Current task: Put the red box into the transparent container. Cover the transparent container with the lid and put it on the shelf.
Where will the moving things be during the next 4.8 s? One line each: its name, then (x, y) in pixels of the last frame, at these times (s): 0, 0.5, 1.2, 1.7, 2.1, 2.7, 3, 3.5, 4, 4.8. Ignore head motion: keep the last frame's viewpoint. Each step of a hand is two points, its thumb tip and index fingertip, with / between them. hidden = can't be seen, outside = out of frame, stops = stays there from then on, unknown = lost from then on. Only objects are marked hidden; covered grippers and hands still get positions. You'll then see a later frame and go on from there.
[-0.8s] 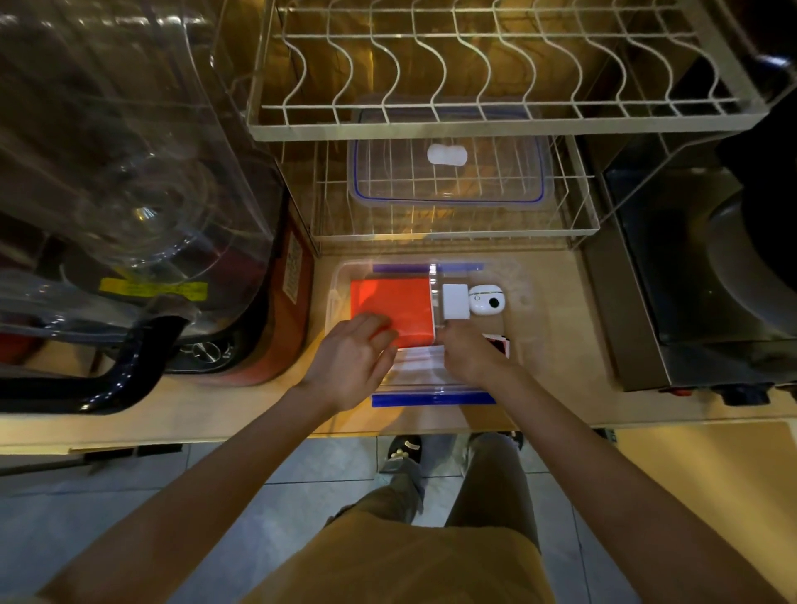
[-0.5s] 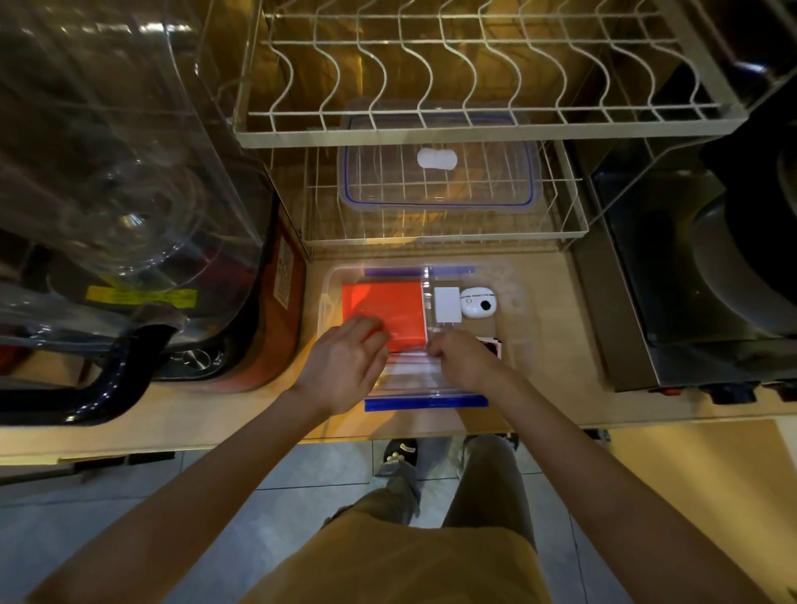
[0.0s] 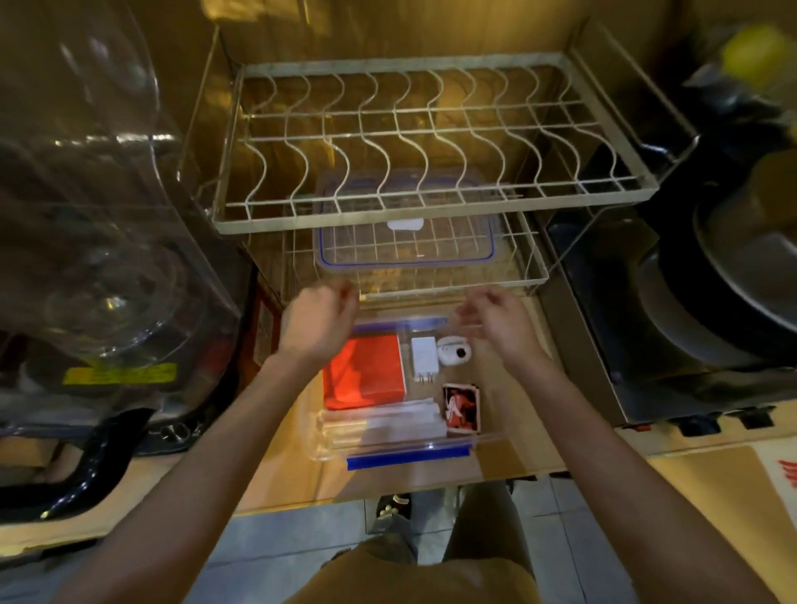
clear lid with blue rim: (406, 224) (405, 221) (430, 259) (467, 326) (469, 371) (434, 407) (412, 383) stops
left hand: (356, 290)/(352, 290) (352, 275)/(353, 256) (358, 327)/(361, 307) (336, 380)/(343, 398) (322, 388)/(384, 439) (341, 418)/(333, 389) (319, 381)/(304, 369) (324, 373)/(314, 370) (311, 375)/(305, 370) (320, 373)/(297, 362)
right hand: (470, 295)/(461, 298) (483, 262)/(473, 262) (517, 335)/(495, 301) (551, 432)/(536, 393) (569, 414)/(558, 383) (526, 369)/(535, 336) (494, 338)/(495, 315) (482, 341)/(470, 327) (465, 363)/(487, 324) (382, 326)/(403, 317)

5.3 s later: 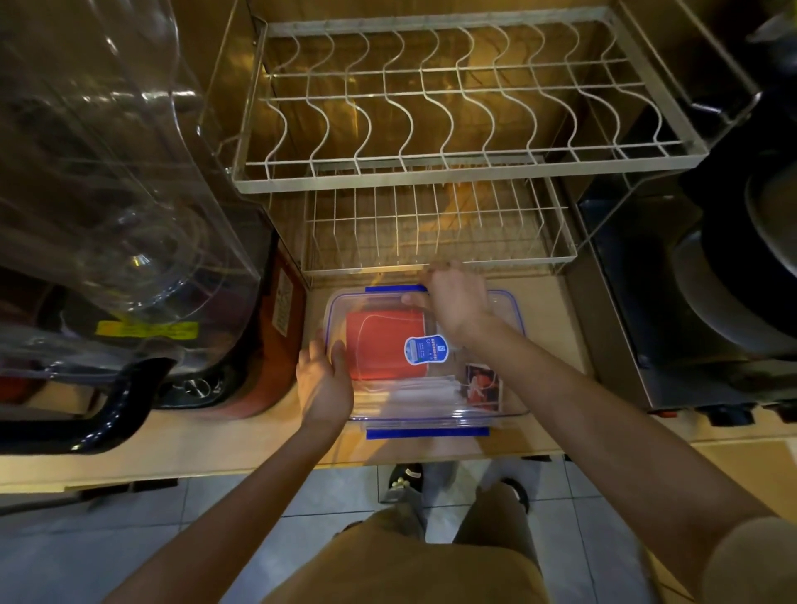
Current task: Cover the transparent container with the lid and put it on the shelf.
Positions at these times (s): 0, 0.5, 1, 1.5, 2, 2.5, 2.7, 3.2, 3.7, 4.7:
clear lid with blue rim: (426, 354) (428, 354) (427, 353) (426, 351) (429, 352) (475, 358) (501, 335) outside outside outside
transparent container with blue clips: (423, 362) (423, 362) (423, 362) (423, 362) (429, 363) (475, 391) (501, 389) (546, 14) (448, 46) (394, 5)
red box: (385, 344) (385, 344) (385, 344) (385, 344) (389, 347) (403, 373) (394, 355) outside (373, 29) outside
left hand: (335, 339)/(319, 331) (334, 339)/(315, 328) (334, 338)/(315, 326) (337, 337)/(320, 329) (338, 339)/(319, 330) (324, 350)/(322, 357) (277, 337)/(297, 349) outside outside outside
right hand: (401, 293)/(426, 288) (416, 448)/(414, 363) (424, 433)/(413, 372) (439, 387)/(426, 366) (491, 355)/(503, 351) (576, 351)/(588, 351) (694, 294)/(662, 312) outside outside outside

